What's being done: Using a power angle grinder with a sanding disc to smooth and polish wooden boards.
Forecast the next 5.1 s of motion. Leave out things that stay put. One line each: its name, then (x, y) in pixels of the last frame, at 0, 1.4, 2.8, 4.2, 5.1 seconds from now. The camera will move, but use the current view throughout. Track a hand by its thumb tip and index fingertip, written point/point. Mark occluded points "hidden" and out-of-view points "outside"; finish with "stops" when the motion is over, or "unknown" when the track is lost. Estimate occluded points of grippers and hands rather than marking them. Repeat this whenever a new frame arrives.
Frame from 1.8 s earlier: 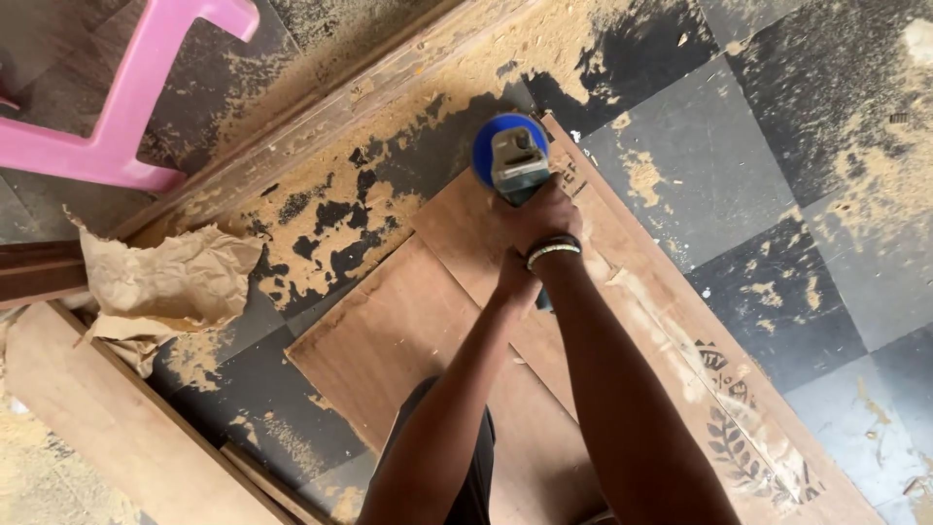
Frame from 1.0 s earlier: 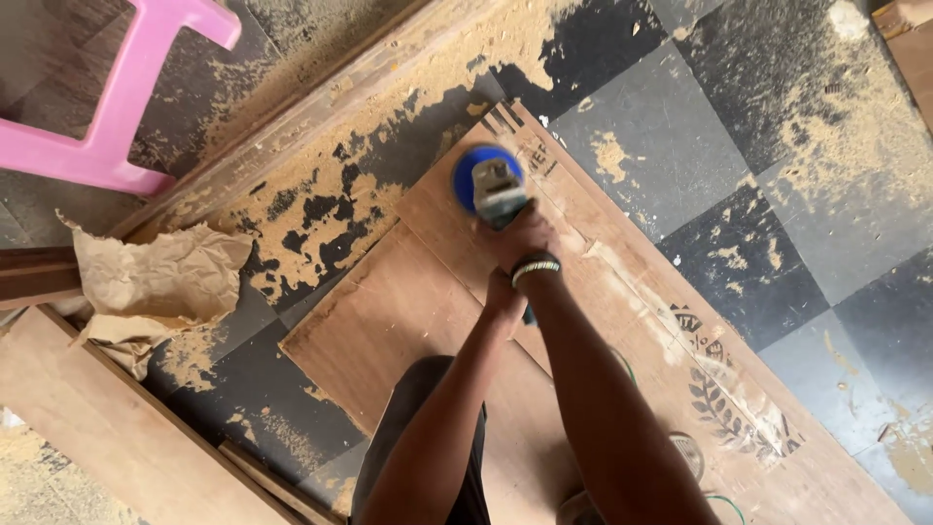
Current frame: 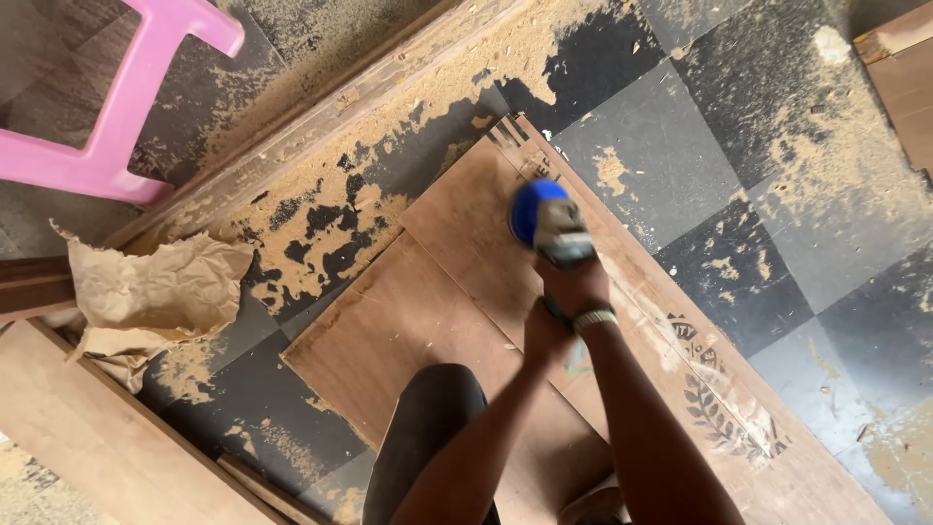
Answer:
angle grinder with blue sanding disc: (561, 241) (582, 279) (534, 215) (560, 353) outside
left hand: (588, 321)/(558, 305) (613, 363)/(594, 332) (574, 300)/(553, 269) (548, 438)/(554, 412) (593, 434)/(610, 360)
right hand: (536, 262)/(566, 251) (559, 301)/(576, 308) (514, 241)/(545, 245) (537, 376)/(545, 377) outside

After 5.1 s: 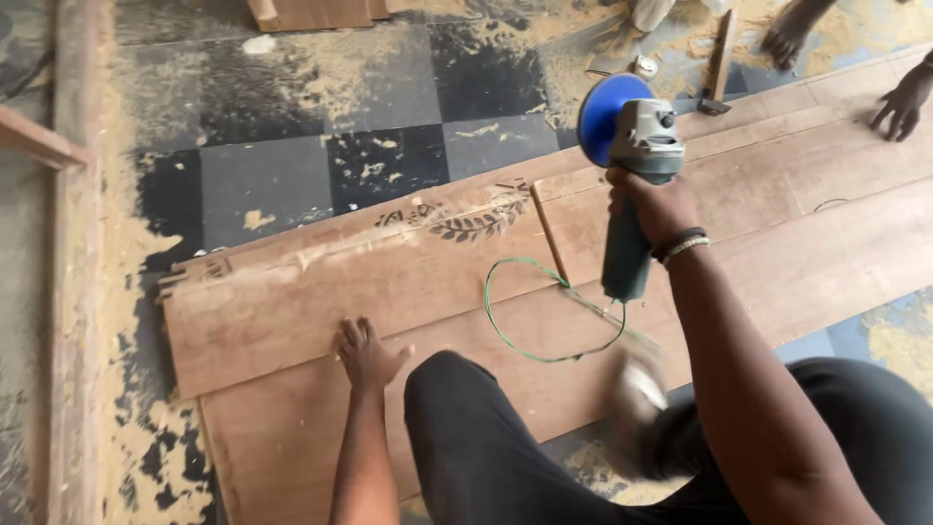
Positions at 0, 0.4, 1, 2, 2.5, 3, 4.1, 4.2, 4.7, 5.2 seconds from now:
angle grinder with blue sanding disc: (641, 160) (606, 207) (571, 220) (538, 213) (529, 210) (549, 209) (550, 207) (558, 205) (610, 191) (601, 192)
left hand: (412, 346)/(360, 316) (405, 376)/(354, 327) (611, 317)/(569, 285) (584, 259)/(579, 269) (579, 246)/(571, 256) (597, 246)/(588, 257) (594, 247)/(586, 259) (602, 248)/(591, 260) (636, 247)/(622, 255) (631, 247)/(616, 260)
right hand: (612, 174)/(617, 180) (590, 224)/(603, 233) (558, 231)/(575, 241) (532, 225)/(549, 228) (523, 221)/(540, 226) (541, 221)/(557, 226) (541, 216)/(555, 225) (547, 216)/(564, 224) (593, 196)/(606, 213) (588, 195)/(602, 212)

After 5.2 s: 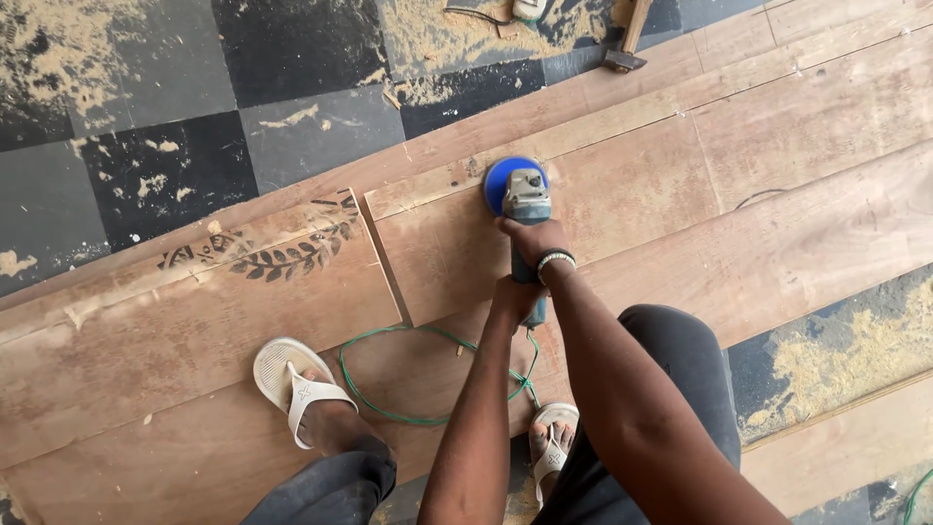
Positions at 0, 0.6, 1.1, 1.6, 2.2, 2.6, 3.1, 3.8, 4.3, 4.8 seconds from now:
angle grinder with blue sanding disc: (526, 207) (533, 200) (516, 197) (503, 200) (476, 192) (391, 210) (433, 206) (417, 222) (527, 190) (607, 171)
left hand: (554, 288)/(539, 294) (560, 281)/(543, 288) (546, 271)/(529, 280) (537, 272)/(522, 280) (517, 264)/(506, 269) (450, 264)/(449, 272) (486, 268)/(483, 274) (464, 274)/(464, 279) (561, 265)/(543, 269) (618, 257)/(598, 253)
right hand: (500, 222)/(524, 236) (506, 217)/(529, 233) (492, 211)/(517, 225) (479, 220)/(504, 230) (452, 215)/(479, 223) (368, 240)/(404, 238) (411, 235)/(444, 236) (397, 250)/(426, 249) (507, 211)/(534, 218) (582, 182)/(594, 198)

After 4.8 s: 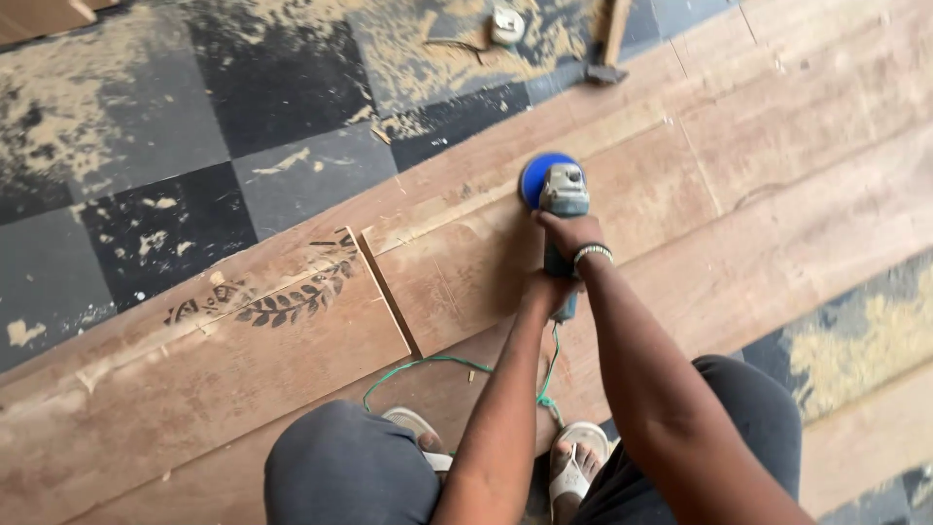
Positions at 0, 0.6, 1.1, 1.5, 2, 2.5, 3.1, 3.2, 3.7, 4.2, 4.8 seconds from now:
angle grinder with blue sanding disc: (564, 200) (550, 219) (492, 212) (515, 191) (659, 186) (790, 216) (909, 311) (902, 317) (811, 308) (657, 268) (693, 204)
green power cord: (459, 372) (459, 372) (459, 372) (459, 372) (442, 425) (602, 347) (614, 419) (635, 422) (616, 423) (655, 399) (655, 399)
left hand: (588, 284)/(570, 281) (582, 303)/(567, 306) (385, 301)/(326, 261) (400, 321)/(364, 286) (470, 411)/(466, 407) (609, 415)/(606, 410) (651, 432)/(646, 430) (685, 439)/(679, 437) (689, 458)/(662, 424) (713, 329)/(688, 313) (749, 280)/(698, 264)
right hand: (536, 215)/(555, 227) (526, 239)/(549, 249) (470, 211)/(475, 219) (500, 186)/(499, 185) (649, 184)/(638, 181) (781, 211)/(761, 213) (874, 316)/(866, 322) (864, 337)/(868, 336) (785, 329)/(799, 342) (650, 301)/(651, 282) (690, 231)/(687, 228)

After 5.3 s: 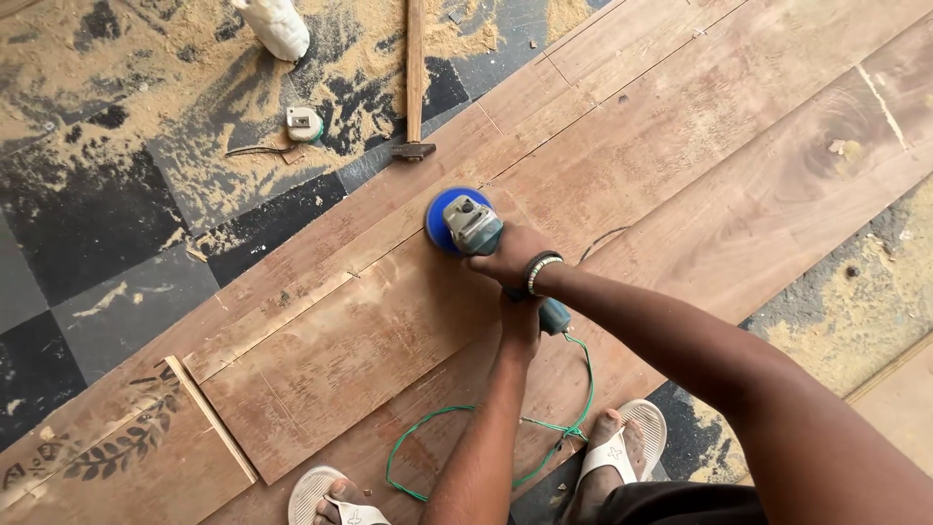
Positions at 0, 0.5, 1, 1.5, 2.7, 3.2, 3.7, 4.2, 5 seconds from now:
angle grinder with blue sanding disc: (477, 230) (494, 217) (478, 211) (485, 218) (462, 229) (437, 252) (428, 260) (390, 267) (399, 267)
left hand: (549, 284)/(533, 264) (558, 279)/(546, 266) (540, 273)/(533, 265) (548, 281)/(540, 272) (535, 281)/(527, 268) (518, 289)/(505, 275) (514, 292)/(499, 276) (477, 298)/(468, 281) (486, 298)/(473, 282)
right hand: (468, 264)/(499, 249) (479, 252)/(512, 249) (463, 245)/(497, 250) (471, 249)/(500, 241) (453, 263)/(485, 250) (433, 290)/(458, 264) (424, 300)/(457, 273) (389, 310)/(415, 277) (392, 310)/(418, 281)

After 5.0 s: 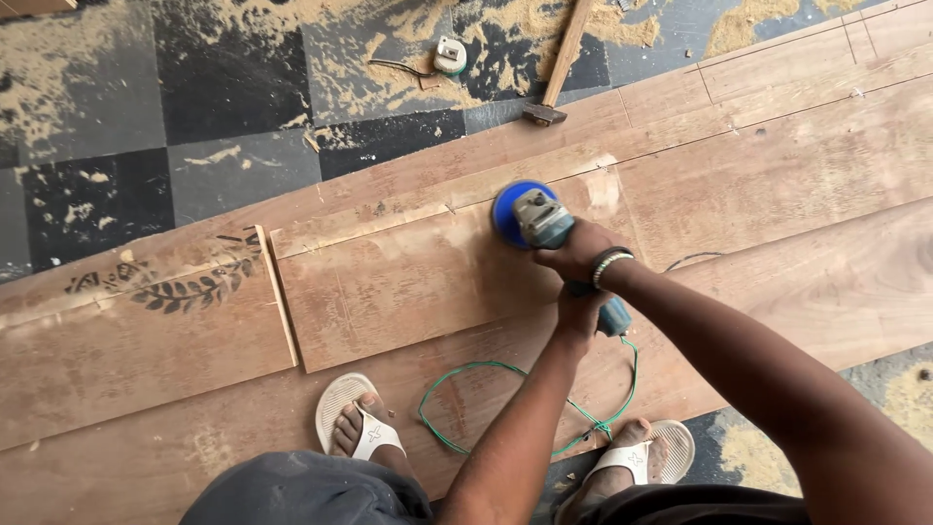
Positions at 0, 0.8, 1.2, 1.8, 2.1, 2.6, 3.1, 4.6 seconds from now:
angle grinder with blue sanding disc: (545, 225) (582, 198) (581, 208) (604, 202) (605, 199) (564, 206) (573, 227) (651, 199)
left hand: (614, 285)/(599, 266) (630, 273)/(626, 258) (644, 275)/(634, 260) (659, 278)/(650, 262) (656, 278)/(647, 266) (623, 276)/(616, 262) (624, 303)/(581, 290) (719, 261)/(701, 256)
right hand: (534, 259)/(561, 243) (560, 228)/(592, 227) (566, 241)/(597, 232) (585, 234)/(615, 231) (584, 231)/(613, 231) (550, 243)/(580, 238) (553, 260)/(579, 250) (654, 231)/(680, 210)

